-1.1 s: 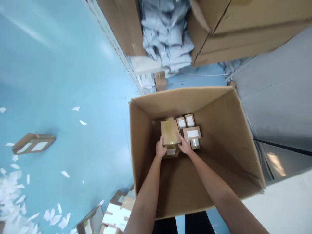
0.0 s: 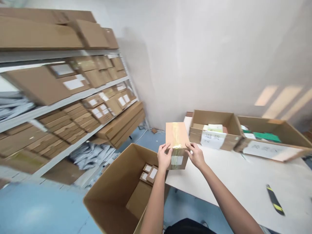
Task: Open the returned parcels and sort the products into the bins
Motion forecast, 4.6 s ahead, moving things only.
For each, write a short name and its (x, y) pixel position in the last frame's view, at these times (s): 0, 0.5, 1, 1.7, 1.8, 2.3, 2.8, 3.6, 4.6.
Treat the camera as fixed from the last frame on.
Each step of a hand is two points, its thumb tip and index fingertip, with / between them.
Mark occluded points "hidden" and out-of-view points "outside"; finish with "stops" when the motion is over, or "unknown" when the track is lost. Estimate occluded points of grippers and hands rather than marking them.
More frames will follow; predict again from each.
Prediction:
taped cardboard parcel with white labels: (176, 143) (216, 152) (217, 153) (217, 159) (217, 161) (224, 164) (218, 167) (219, 168) (224, 172)
black and yellow utility knife: (275, 200) (275, 200) (275, 200) (275, 200) (275, 200) (275, 200) (270, 185) (255, 188) (220, 156)
left hand: (170, 148)/(170, 144) (208, 160)/(203, 152) (214, 155)/(209, 149) (208, 173)/(205, 158) (207, 166)/(206, 157) (222, 168)/(213, 151) (215, 176)/(209, 154) (221, 182)/(209, 155) (226, 181)/(213, 155)
right hand: (187, 150)/(184, 144) (228, 164)/(227, 162) (223, 154)/(224, 150) (241, 166)/(233, 166) (242, 162)/(234, 166) (247, 171)/(243, 168) (277, 181)/(275, 173) (262, 186)/(264, 180) (222, 157)/(219, 149)

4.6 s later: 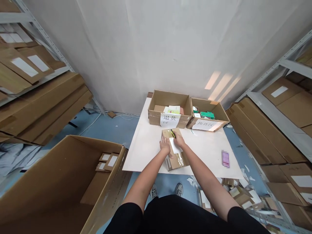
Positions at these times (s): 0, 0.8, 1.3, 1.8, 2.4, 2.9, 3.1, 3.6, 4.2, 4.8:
taped cardboard parcel with white labels: (175, 150) (177, 147) (176, 146) (182, 144) stops
black and yellow utility knife: (175, 136) (190, 170) (195, 162) (205, 140) (205, 151) (202, 149) (203, 149) (205, 151) (200, 147) (204, 150)
left hand: (176, 157)/(168, 137) (174, 159)/(170, 137) (175, 158)/(171, 138) (187, 159)/(179, 148) (191, 144)/(187, 137) (190, 145)/(186, 138) unknown
right hand: (175, 137)/(173, 130) (191, 174)/(184, 164) (191, 162)/(200, 157) (198, 139)/(206, 136) (206, 145)/(206, 146) (203, 144)/(202, 144) (203, 144)/(203, 146) (207, 149)/(206, 150) (201, 150)/(202, 147) (203, 147)/(205, 147)

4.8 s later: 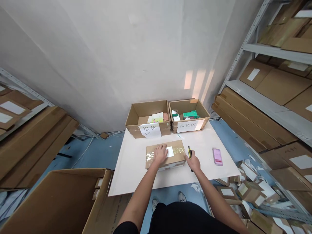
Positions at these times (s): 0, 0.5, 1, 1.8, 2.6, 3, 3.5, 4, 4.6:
taped cardboard parcel with white labels: (166, 155) (158, 159) (160, 160) stops
black and yellow utility knife: (190, 155) (172, 141) (175, 161) (179, 144) (179, 150) (179, 149) (184, 159) (185, 160) (185, 168)
left hand: (167, 150)/(166, 145) (152, 164)/(147, 160) (155, 157)/(153, 150) (158, 163)/(153, 164) (163, 158)/(157, 152) (164, 158)/(158, 152) (164, 158)/(158, 151) (166, 158)/(156, 151) (162, 156)/(156, 152)
right hand: (185, 154)/(189, 153) (165, 142)/(172, 138) (170, 165)/(175, 157) (178, 143)/(178, 142) (179, 152)/(179, 152) (180, 154)/(180, 153) (182, 162)/(183, 162) (183, 158)/(183, 160) (182, 164)/(182, 165)

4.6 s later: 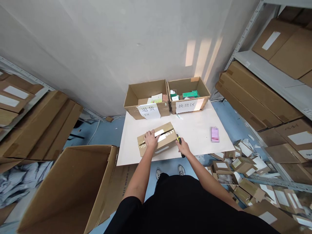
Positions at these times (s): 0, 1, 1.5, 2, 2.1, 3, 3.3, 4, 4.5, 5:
taped cardboard parcel with white labels: (158, 139) (147, 139) (143, 141) (143, 138) (140, 141) (148, 143) (148, 143) (149, 141) (148, 140) (146, 139)
black and yellow utility knife: (180, 144) (163, 145) (157, 150) (146, 152) (140, 155) (147, 135) (142, 126) (161, 152) (167, 148) (168, 133)
left hand: (159, 134)/(153, 130) (138, 136)/(138, 135) unknown
right hand: (177, 141)/(178, 141) (161, 138)/(162, 141) (154, 144)/(157, 147) (143, 145)/(146, 149) (137, 149)/(139, 151) (143, 132)/(146, 135) (139, 127)/(143, 128) (159, 154)/(159, 154) (162, 149)/(169, 149) (161, 137)/(168, 133)

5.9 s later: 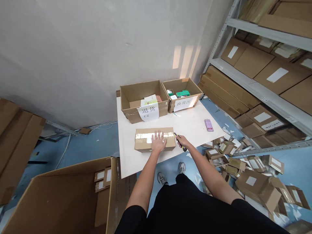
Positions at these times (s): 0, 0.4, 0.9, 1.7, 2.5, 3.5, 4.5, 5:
black and yellow utility knife: (180, 141) (184, 145) (177, 135) (170, 132) (176, 124) (177, 127) (186, 138) (194, 152)
left hand: (166, 139)/(163, 132) (166, 138)/(164, 131) (150, 137)/(144, 132) (153, 144)/(144, 143) (161, 134)/(154, 129) (164, 135)/(158, 129) stops
right hand: (174, 134)/(177, 139) (179, 139)/(181, 143) (169, 134)/(174, 135) (161, 133)/(168, 131) (168, 126)/(174, 125) (175, 129)/(178, 129) (178, 134)/(181, 137) (191, 145)/(191, 148)

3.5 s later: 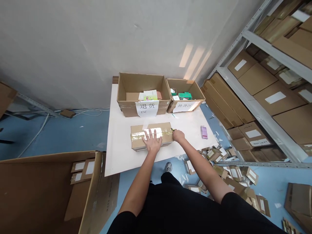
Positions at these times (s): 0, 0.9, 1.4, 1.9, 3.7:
taped cardboard parcel with white labels: (152, 136) (152, 137) (153, 136) (157, 138) (171, 141)
black and yellow utility knife: (173, 131) (180, 144) (186, 158) (186, 136) (186, 136)
left hand: (160, 137)/(155, 130) (160, 137)/(155, 130) (160, 137)/(154, 130) (164, 137)/(156, 133) (159, 137)/(156, 140)
right hand: (172, 133)/(174, 133) (174, 138)/(177, 142) (185, 151)/(184, 155) (190, 133)/(190, 130) (183, 134)/(182, 122)

